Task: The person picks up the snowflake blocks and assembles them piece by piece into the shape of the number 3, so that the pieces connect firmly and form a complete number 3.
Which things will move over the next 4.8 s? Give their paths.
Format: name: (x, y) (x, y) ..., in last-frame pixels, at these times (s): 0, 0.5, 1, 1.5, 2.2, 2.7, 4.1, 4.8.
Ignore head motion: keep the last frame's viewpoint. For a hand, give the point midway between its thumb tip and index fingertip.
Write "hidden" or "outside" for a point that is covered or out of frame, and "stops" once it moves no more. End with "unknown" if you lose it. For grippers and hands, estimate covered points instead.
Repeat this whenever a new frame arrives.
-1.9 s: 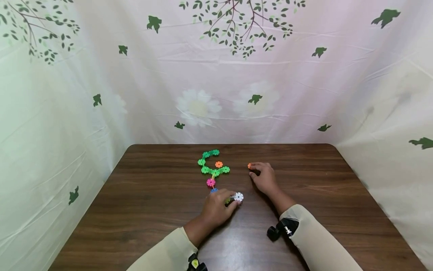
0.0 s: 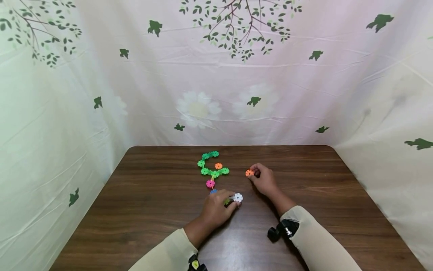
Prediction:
orange snowflake block: (249, 173) (249, 176) (245, 183) (244, 187) (242, 189) (242, 191) (240, 196) (236, 198)
right hand: (254, 175) (253, 177) (249, 184) (247, 188) (247, 190) (246, 193) (244, 193) (240, 177)

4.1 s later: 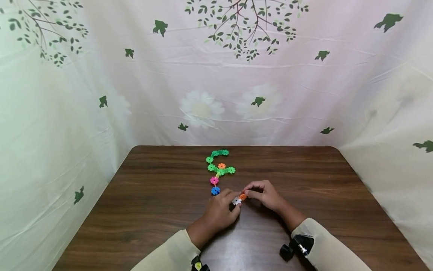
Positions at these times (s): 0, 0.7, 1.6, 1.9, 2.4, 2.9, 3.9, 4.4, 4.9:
orange snowflake block: (222, 166) (222, 166) (222, 166) (222, 166) (222, 166) (222, 166) (237, 170) (242, 171) (244, 173)
right hand: (247, 194) (244, 178) (233, 163) (232, 163) (229, 164) (227, 168) (240, 173) (242, 171) (245, 174)

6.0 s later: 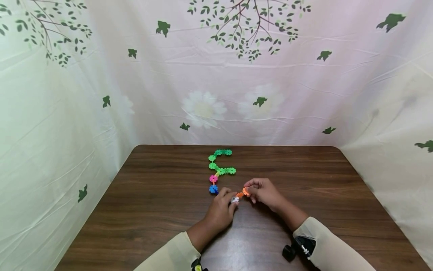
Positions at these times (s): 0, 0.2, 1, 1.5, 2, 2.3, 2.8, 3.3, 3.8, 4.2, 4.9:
left hand: (241, 199) (241, 199) (241, 199) (241, 198) (241, 199) (241, 200) (242, 200) (222, 178) (213, 172) stops
right hand: (249, 190) (249, 191) (248, 190) (248, 193) (247, 195) (247, 196) (249, 196) (251, 190) (246, 176) (244, 172) (238, 172)

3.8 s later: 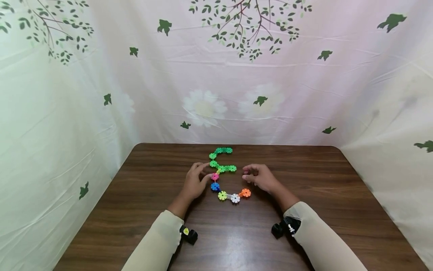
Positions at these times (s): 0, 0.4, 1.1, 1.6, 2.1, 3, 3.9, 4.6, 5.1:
multicolored snowflake block assembly: (219, 172) (219, 172) (219, 172) (220, 173) (220, 174) (221, 166) (224, 168) (226, 168) (229, 171)
orange snowflake block: (241, 195) (242, 195) (241, 195) (242, 195) (243, 196) (246, 185) (252, 175) (252, 165) (254, 153)
orange snowflake block: (246, 193) (246, 193) (247, 193) (246, 192) (247, 193) (251, 187) (257, 178) (256, 169) (258, 156)
left hand: (213, 170) (214, 169) (215, 171) (217, 174) (216, 174) (217, 165) (220, 158) stops
right hand: (246, 175) (244, 170) (238, 171) (238, 173) (238, 173) (242, 168) (251, 169) (250, 172) (251, 165)

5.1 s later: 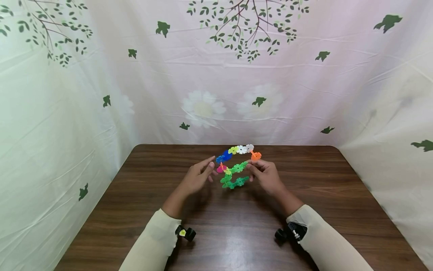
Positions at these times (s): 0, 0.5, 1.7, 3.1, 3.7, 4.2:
multicolored snowflake block assembly: (228, 172) (229, 175) (234, 177) (234, 168) (237, 168) (240, 167)
orange snowflake block: (253, 154) (244, 147) (237, 148) hidden hidden (218, 148)
orange snowflake block: (256, 157) (248, 150) (239, 152) (215, 148) (218, 150) (219, 152)
left hand: (218, 160) (226, 166) (234, 177) (238, 170) (239, 168) (229, 165)
right hand: (250, 166) (247, 166) (246, 167) (237, 175) (240, 175) (242, 175)

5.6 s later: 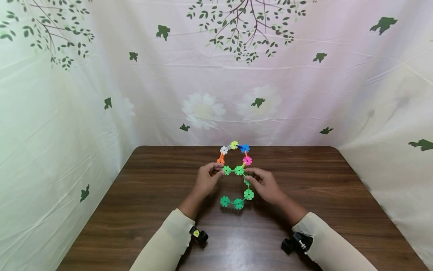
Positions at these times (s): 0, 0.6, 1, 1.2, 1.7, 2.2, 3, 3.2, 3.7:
multicolored snowflake block assembly: (243, 166) (245, 170) (245, 173) (246, 175) stops
orange snowflake block: (222, 157) (224, 162) (225, 167) stops
orange snowflake block: (221, 162) (222, 167) stops
left hand: (228, 171) (232, 176) (233, 180) stops
right hand: (248, 176) (249, 178) (249, 181) (250, 182) stops

